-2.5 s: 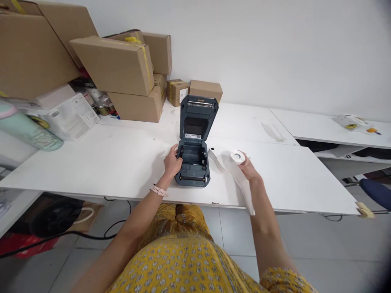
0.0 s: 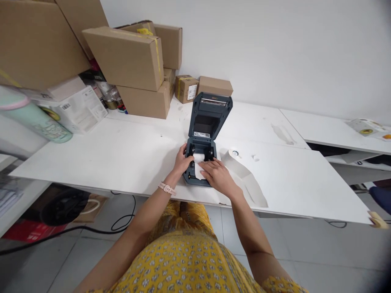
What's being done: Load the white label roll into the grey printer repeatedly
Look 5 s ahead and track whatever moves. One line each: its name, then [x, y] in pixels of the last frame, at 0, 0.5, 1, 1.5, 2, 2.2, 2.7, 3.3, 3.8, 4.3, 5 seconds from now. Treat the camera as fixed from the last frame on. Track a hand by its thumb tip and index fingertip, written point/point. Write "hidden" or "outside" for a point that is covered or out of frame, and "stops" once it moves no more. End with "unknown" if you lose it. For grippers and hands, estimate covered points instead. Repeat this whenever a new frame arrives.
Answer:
grey label printer with hinged lid: [203, 147] [203, 148] [203, 148] [203, 148] [203, 150] [204, 151] [203, 160] [204, 159] [204, 160] [204, 160] [206, 158]
left hand: [193, 157]/[189, 143] [196, 156]/[189, 143] [195, 157]/[189, 143] [198, 158]/[185, 145] [200, 178]/[185, 157] [200, 180]/[184, 159] [193, 175]/[179, 160] [194, 174]/[186, 163] [205, 185]/[205, 192] [193, 188]/[195, 197] [181, 144]/[184, 134]
right hand: [202, 171]/[198, 165] [201, 177]/[197, 171] [201, 185]/[197, 177] [203, 194]/[197, 183] [238, 87]/[233, 83] [241, 102]/[221, 106] [213, 174]/[223, 164] [212, 176]/[223, 162] [212, 178]/[211, 167] [199, 172]/[201, 171] [233, 157]/[234, 138]

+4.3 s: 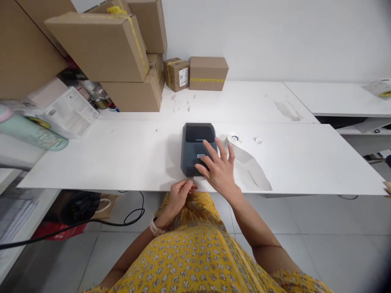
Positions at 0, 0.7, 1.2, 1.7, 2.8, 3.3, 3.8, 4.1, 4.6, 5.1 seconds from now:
grey label printer with hinged lid: [199, 150] [200, 148] [200, 137] stops
small white label roll: [198, 151] [198, 151] [198, 151] [197, 149] [217, 136] stops
large white label roll: [233, 141] [233, 141] [233, 141] [233, 141] hidden [235, 140] [218, 138] [196, 141] stops
left hand: [192, 179]/[196, 188] [170, 137]/[174, 125] [190, 148]/[184, 131] [187, 148]/[182, 132] [185, 148]/[181, 131] stops
right hand: [196, 163]/[198, 162] [228, 143]/[228, 122] [221, 103]/[219, 90] [198, 149]/[194, 150] [217, 142]/[211, 135] [241, 147]/[230, 137] [219, 154]/[211, 140] [197, 151]/[193, 138] [193, 160]/[189, 146] [194, 181]/[191, 165]

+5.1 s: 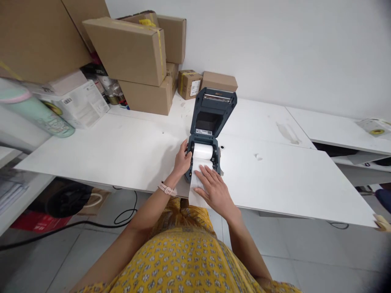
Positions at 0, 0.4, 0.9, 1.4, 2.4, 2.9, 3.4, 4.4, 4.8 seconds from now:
grey label printer with hinged lid: [205, 144] [205, 142] [207, 146] [205, 156] stops
left hand: [191, 151]/[187, 139] [200, 169]/[187, 152] [198, 176]/[180, 158] [193, 166]/[178, 156] [187, 178]/[182, 173] [199, 192]/[194, 200] [182, 172]/[183, 174] [193, 175]/[184, 159] [190, 174]/[185, 159]
right hand: [196, 188]/[194, 171] [204, 189]/[199, 176] [251, 100]/[232, 95] [216, 167]/[225, 159] [214, 172]/[217, 160] [209, 174]/[205, 165] [201, 167]/[201, 169] [223, 179]/[224, 168] [220, 180]/[223, 168]

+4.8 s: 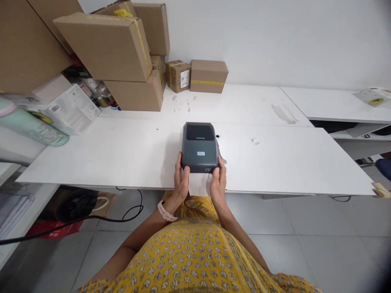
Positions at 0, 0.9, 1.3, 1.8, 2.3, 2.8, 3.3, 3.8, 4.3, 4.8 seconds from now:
grey label printer with hinged lid: [200, 148] [200, 134] stops
small white label roll: [218, 137] [218, 137] [218, 137] [218, 137] [218, 137] [217, 136] [211, 135] [197, 149] stops
large white label roll: [199, 143] [199, 143] [198, 143] [236, 135] [239, 144] [235, 145] stops
left hand: [186, 166]/[180, 152] [187, 146]/[184, 134] [187, 148]/[183, 132] [185, 149]/[183, 132] [185, 149]/[184, 131] [185, 149]/[183, 132] [186, 149]/[184, 132] [189, 147]/[181, 133] [191, 146]/[184, 132] [194, 146]/[185, 132]
right hand: [216, 168]/[219, 156] [215, 96]/[229, 77] [194, 150]/[190, 135] [234, 147]/[228, 115] [240, 151]/[238, 132] [219, 143]/[213, 136] [212, 138]/[215, 135] [197, 151]/[193, 148] stops

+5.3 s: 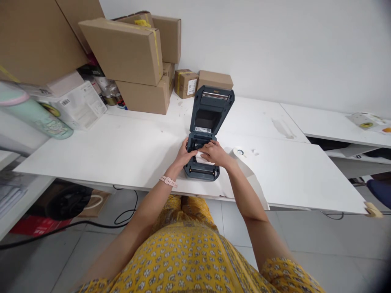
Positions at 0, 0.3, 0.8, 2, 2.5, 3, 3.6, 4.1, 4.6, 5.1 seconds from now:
grey label printer with hinged lid: [204, 143] [204, 143] [204, 142] [204, 142] [204, 142] [205, 143] [205, 153] stops
left hand: [197, 152]/[190, 136] [197, 152]/[191, 136] [195, 152]/[191, 136] [197, 150]/[191, 136] [198, 150]/[191, 136] [201, 170]/[185, 150] [200, 179]/[179, 156] [196, 165]/[187, 154] [205, 179]/[206, 189] [204, 182]/[205, 190]
right hand: [202, 155]/[198, 151] [204, 161]/[196, 158] [206, 170]/[198, 167] [199, 182]/[197, 170] [198, 184]/[197, 169] [236, 107]/[234, 99] [216, 163]/[217, 152] [214, 166]/[222, 156] [214, 166]/[221, 154] [211, 166]/[210, 157]

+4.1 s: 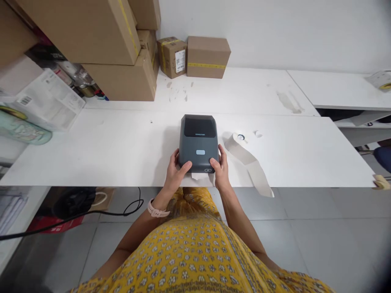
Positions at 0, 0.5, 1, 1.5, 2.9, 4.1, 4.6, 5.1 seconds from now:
grey label printer with hinged lid: [199, 145] [199, 147] [199, 147] [199, 147] [199, 132] stops
small white label roll: [197, 146] [197, 146] [197, 146] [197, 146] [197, 146] [221, 133] stops
large white label roll: [239, 139] [239, 139] [239, 139] [239, 139] [239, 139] [239, 139] [241, 142] [209, 133]
left hand: [191, 161]/[180, 148] [201, 176]/[204, 185] [200, 179]/[203, 185] [180, 163]/[177, 149] [188, 144]/[181, 130] [183, 144]/[177, 128] stops
right hand: [211, 159]/[219, 146] [211, 159]/[219, 144] [207, 161]/[205, 151] [196, 164]/[197, 153] [203, 123]/[195, 119] [222, 138]/[217, 132] [244, 151]/[235, 139] [211, 141]/[206, 128]

